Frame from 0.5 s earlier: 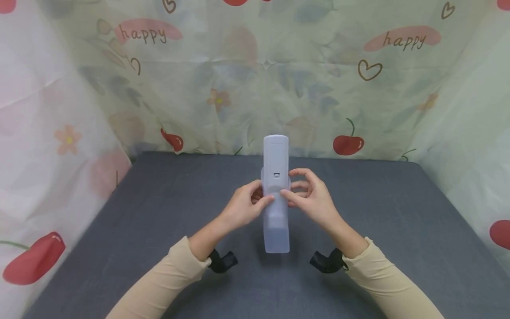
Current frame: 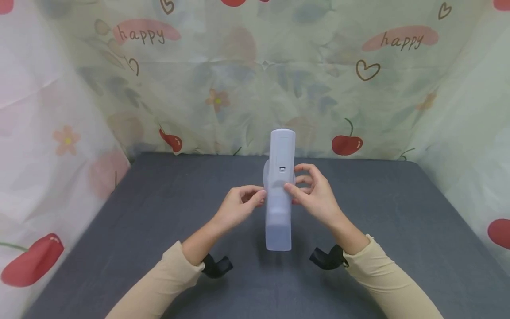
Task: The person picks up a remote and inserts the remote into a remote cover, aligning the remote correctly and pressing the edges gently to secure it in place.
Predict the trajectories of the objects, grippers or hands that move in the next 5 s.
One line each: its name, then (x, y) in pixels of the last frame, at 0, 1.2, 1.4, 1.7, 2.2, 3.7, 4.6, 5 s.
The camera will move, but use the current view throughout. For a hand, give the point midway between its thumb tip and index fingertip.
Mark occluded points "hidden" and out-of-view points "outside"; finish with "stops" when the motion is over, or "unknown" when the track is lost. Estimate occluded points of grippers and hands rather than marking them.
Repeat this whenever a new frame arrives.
white remote control: (281, 174) (279, 180) (279, 178) (276, 179) (270, 174) (270, 181) (282, 174) (281, 180)
right hand: (288, 178) (282, 182) (283, 181) (282, 180) (281, 194) (282, 189) (288, 173) (287, 178)

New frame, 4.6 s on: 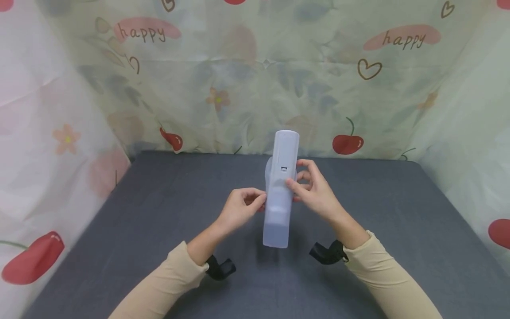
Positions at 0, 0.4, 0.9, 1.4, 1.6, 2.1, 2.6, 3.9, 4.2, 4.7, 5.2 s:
white remote control: (283, 174) (282, 179) (282, 178) (280, 179) (280, 178) (280, 183) (273, 211) (274, 208) (274, 208) (271, 211) (270, 212)
translucent silicone remote cover: (278, 209) (278, 213) (277, 211) (278, 206) (279, 205) (272, 192) (272, 190) (273, 192) (274, 194) (272, 196) (272, 198)
left hand: (268, 196) (268, 197) (267, 194) (268, 187) (267, 186) (265, 185) (262, 183) (270, 186) (272, 187) (269, 188) (267, 188)
right hand: (289, 172) (287, 177) (287, 176) (287, 176) (284, 180) (284, 188) (282, 203) (281, 185) (284, 182) (285, 189) (286, 194)

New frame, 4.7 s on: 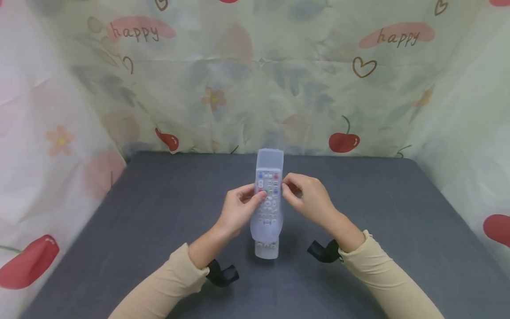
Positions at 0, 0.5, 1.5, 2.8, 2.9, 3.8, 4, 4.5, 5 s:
right hand: (282, 188) (283, 194) (277, 189) (276, 189) (276, 188) (273, 191) (270, 194) (279, 183) (284, 192)

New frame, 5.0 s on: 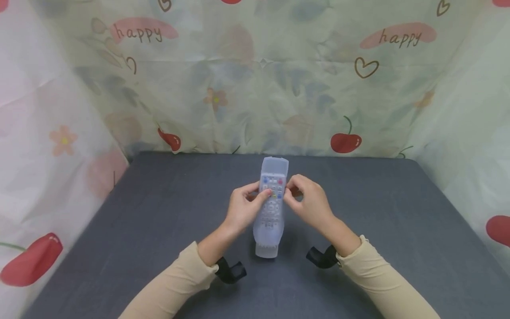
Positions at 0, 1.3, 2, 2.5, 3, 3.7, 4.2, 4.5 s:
white remote control: (270, 214) (274, 204) (273, 205) (272, 205) (274, 204) (272, 207) stops
translucent silicone remote cover: (271, 201) (274, 191) (275, 193) (273, 193) (275, 192) (270, 195) (271, 195) (272, 199)
right hand: (286, 192) (279, 187) (280, 186) (280, 186) (280, 183) (276, 185) (281, 180) (283, 183)

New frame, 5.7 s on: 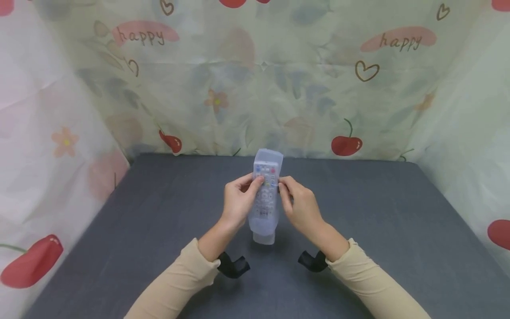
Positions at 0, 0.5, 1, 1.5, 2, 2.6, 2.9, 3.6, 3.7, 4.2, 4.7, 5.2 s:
white remote control: (265, 201) (272, 202) (275, 207) (275, 207) (275, 207) (274, 209) (272, 211) (271, 211) (272, 212) (269, 212) (268, 207) (268, 205)
translucent silicone remote cover: (266, 192) (272, 193) (276, 196) (276, 198) (275, 197) (272, 198) (270, 202) (271, 202) (272, 203) (269, 204) (267, 199) (268, 197)
left hand: (263, 175) (267, 176) (266, 182) (263, 185) (263, 190) (266, 182) (267, 186) (269, 186) (269, 187) (266, 186) (263, 180) (265, 180)
right hand: (275, 185) (274, 187) (280, 188) (279, 189) (279, 188) (275, 187) (273, 190) (283, 187) (284, 189) (283, 194) (277, 187) (271, 192)

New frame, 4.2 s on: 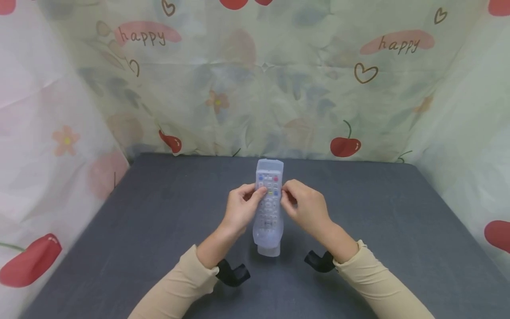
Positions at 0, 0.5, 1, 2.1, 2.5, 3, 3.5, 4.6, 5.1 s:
right hand: (283, 194) (277, 187) (271, 192) (277, 192) (277, 190) (275, 189) (273, 192) (283, 191) (283, 197)

